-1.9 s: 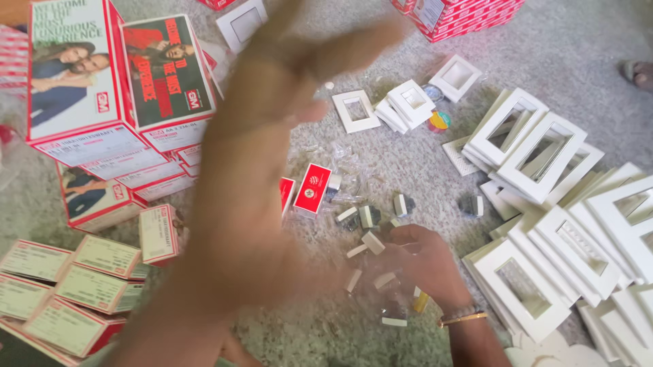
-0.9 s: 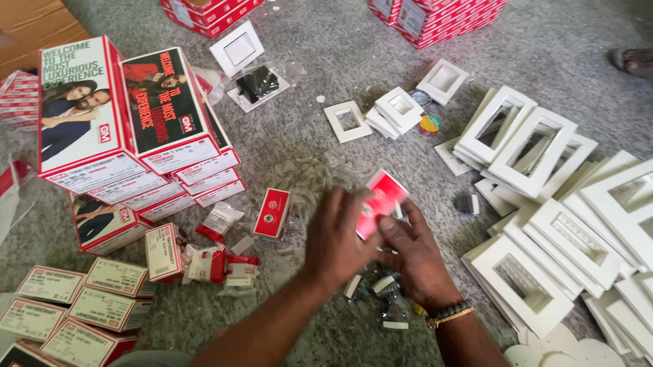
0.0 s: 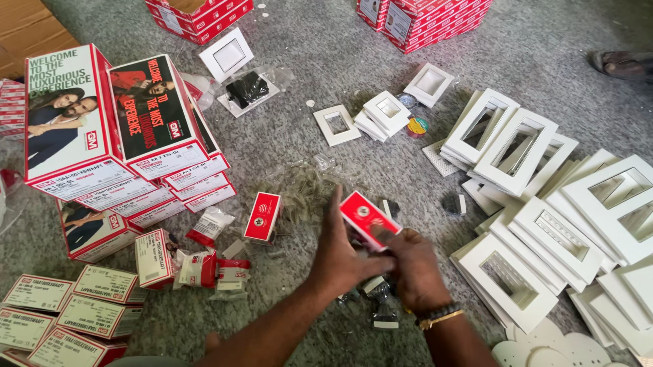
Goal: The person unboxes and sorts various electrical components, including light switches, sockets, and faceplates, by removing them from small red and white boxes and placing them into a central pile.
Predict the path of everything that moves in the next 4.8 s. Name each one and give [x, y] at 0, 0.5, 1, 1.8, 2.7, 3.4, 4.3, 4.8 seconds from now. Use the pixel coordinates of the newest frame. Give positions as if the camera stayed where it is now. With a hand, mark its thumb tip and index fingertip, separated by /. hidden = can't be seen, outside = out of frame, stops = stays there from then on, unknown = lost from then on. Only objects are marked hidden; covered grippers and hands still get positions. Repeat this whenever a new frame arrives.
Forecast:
small red and white switch box: [369, 220] [374, 238] [375, 230] [400, 219] [404, 234] [142, 249] hidden hidden
left hand: [392, 264]/[334, 188] [364, 258]/[371, 204] [384, 277]/[354, 186] [336, 247]/[323, 205] [398, 285]/[396, 248] [133, 295]/[127, 272] [23, 316]/outside [263, 213]/[244, 174]
right hand: [380, 227]/[383, 235] [371, 248]/[370, 233] [391, 237]/[384, 199] [393, 251]/[395, 197] [432, 250]/[409, 197] [435, 233]/[430, 228] [390, 208]/[395, 196] [285, 265]/[282, 250]

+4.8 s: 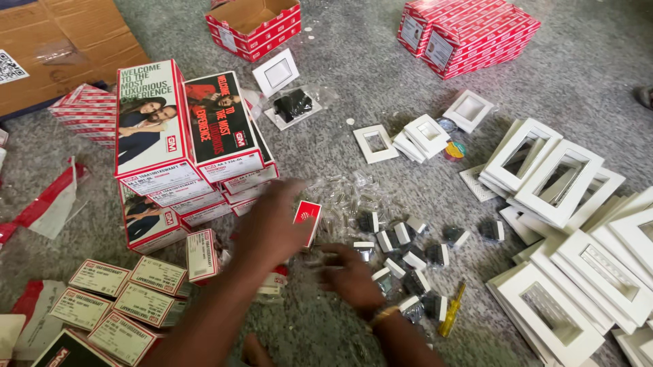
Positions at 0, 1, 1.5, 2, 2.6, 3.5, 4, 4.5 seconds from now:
small red and white switch box: [305, 219] [410, 273] [406, 253] [405, 258] [398, 262] [419, 247] [401, 248] [411, 235]
left hand: [311, 218]/[295, 180] [417, 321]/[398, 223] [408, 260]/[395, 233] [432, 290]/[393, 211] [419, 295]/[395, 224] [434, 286]/[398, 215] [420, 289]/[422, 252] [374, 265]/[370, 244]
right hand: [322, 271]/[319, 257] [422, 258]/[408, 242] [431, 250]/[421, 242] [429, 247]/[416, 261] [413, 257]/[409, 259] [458, 251]/[422, 232] [440, 274]/[427, 214] [425, 261]/[441, 209]

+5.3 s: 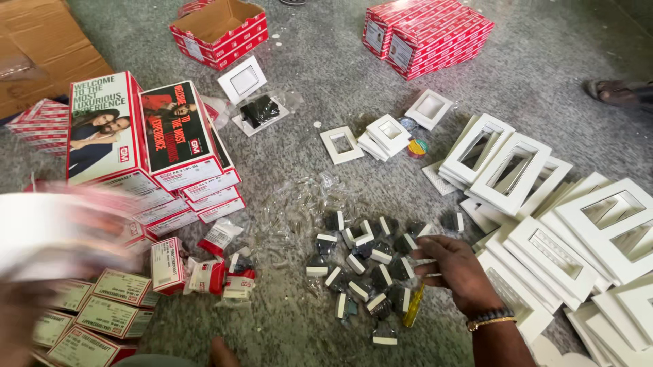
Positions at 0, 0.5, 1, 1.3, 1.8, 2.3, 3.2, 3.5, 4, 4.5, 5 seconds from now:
large GM carton with couple photo: [104, 133] [96, 123] [88, 113] [283, 181] [358, 248] [348, 249] [338, 252] [340, 253] [347, 248] [347, 260] [342, 260]
yellow screwdriver: [413, 305] [413, 305] [405, 313] [417, 291] [444, 242] [362, 234] [353, 231] [348, 229] [421, 233] [412, 311] [412, 311]
left hand: [108, 275]/[80, 261] [133, 169]/[65, 146] [129, 166]/[80, 148] [286, 241]/[260, 209] [349, 299]/[334, 241] [351, 298]/[324, 247] [352, 301]/[321, 257] [352, 303]/[323, 262] [347, 301]/[319, 252] [352, 304]/[320, 250] [348, 296]/[317, 246]
right hand: [426, 242]/[415, 244] [421, 271]/[422, 271] [407, 290]/[422, 296] [428, 285]/[436, 278] [433, 246]/[431, 236] [359, 237]/[363, 233] [345, 237]/[353, 238] [349, 235]/[349, 230] [410, 246]/[414, 249] [364, 269]/[355, 235] [362, 277]/[329, 240]

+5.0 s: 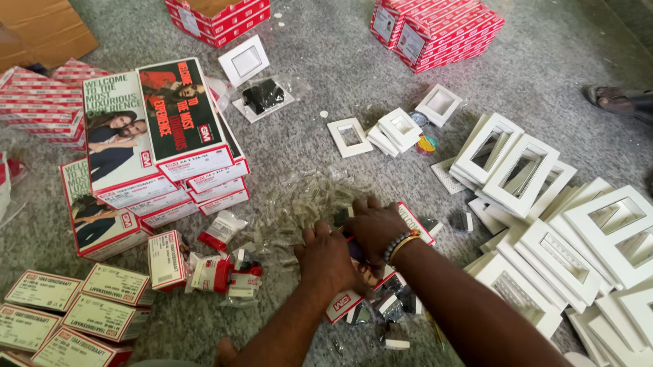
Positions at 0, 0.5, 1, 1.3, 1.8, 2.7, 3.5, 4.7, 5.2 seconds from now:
large GM carton with couple photo: [365, 261] [360, 261] [372, 255] [377, 258] [371, 255] [362, 258] [383, 262] [405, 231] hidden
small red and white switch box: hidden hidden [395, 203] [395, 203] [403, 206] hidden hidden hidden [441, 249]
small red and white switch box: hidden hidden [380, 219] [380, 219] [386, 217] hidden hidden [420, 274] [420, 274]
small red and white switch box: hidden hidden [364, 237] [364, 237] [367, 231] hidden hidden [389, 265] [389, 265]
small red and white switch box: hidden hidden [349, 256] [349, 256] [347, 245] hidden hidden [356, 275] [356, 275]
small red and white switch box: hidden hidden hidden hidden [327, 261] hidden hidden hidden [285, 240]
left hand: [370, 298]/[334, 244] [343, 209]/[343, 240] [357, 284]/[326, 221] [353, 292]/[334, 226] [328, 274]/[304, 248] [281, 237]/[304, 250] [330, 237]/[315, 232] [334, 198]/[338, 196] unknown
right hand: [382, 278]/[346, 237] [390, 272]/[371, 228] [432, 306]/[403, 283] [417, 237]/[424, 220] [420, 216]/[420, 213] [440, 287]/[428, 257] [448, 246]/[422, 239] [501, 203]/[468, 206] [453, 251]/[468, 235]

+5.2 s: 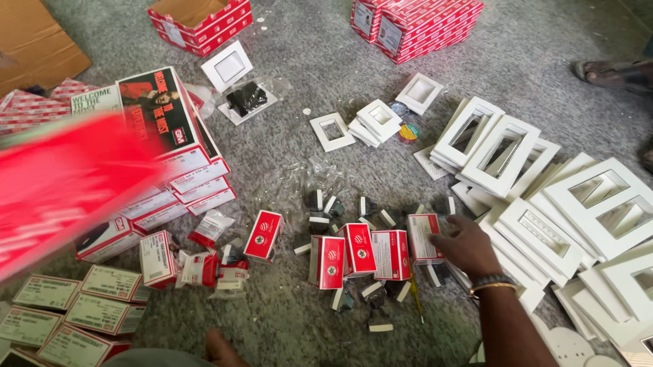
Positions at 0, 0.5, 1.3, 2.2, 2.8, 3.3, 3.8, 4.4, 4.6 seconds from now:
small red and white switch box: [424, 236] [435, 228] [348, 227] [365, 232] [374, 202] [400, 193] [7, 123] hidden hidden
small red and white switch box: [391, 255] [391, 255] [391, 255] [391, 255] [391, 255] [391, 255] [393, 256] [416, 237] [373, 247]
right hand: [433, 237]/[450, 221] [426, 237]/[456, 207] [368, 236]/[365, 228] [394, 223]/[364, 221] [359, 214]/[383, 173] [391, 187]/[414, 176] [407, 253]/[419, 225] [428, 235]/[417, 227] [394, 242]/[374, 222]

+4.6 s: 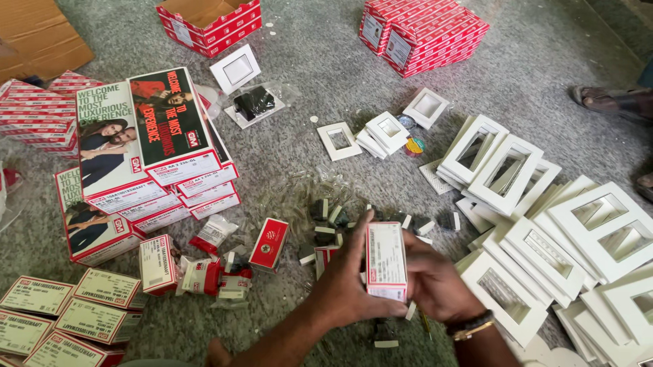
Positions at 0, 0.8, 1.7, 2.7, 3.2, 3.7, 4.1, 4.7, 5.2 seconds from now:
small red and white switch box: [386, 261] [376, 255] [374, 241] [432, 238] [416, 245] hidden hidden hidden hidden
small red and white switch box: [367, 262] [367, 262] [367, 262] [367, 262] [367, 262] [367, 262] [374, 261] [398, 241] [401, 240]
left hand: [402, 316]/[367, 214] [392, 305]/[366, 213] [384, 262]/[352, 209] [353, 260]/[337, 229] [374, 269]/[365, 228] [74, 187]/[69, 166] [358, 248]/[348, 229] [371, 250]/[365, 231] [361, 241]/[344, 221]
right hand: [405, 256]/[383, 234] [369, 256]/[382, 250] [441, 256]/[385, 218] [412, 248]/[447, 221] [440, 229]/[432, 226] [388, 269]/[397, 231] [378, 295]/[374, 235] [410, 272]/[403, 215] [388, 257]/[400, 214]

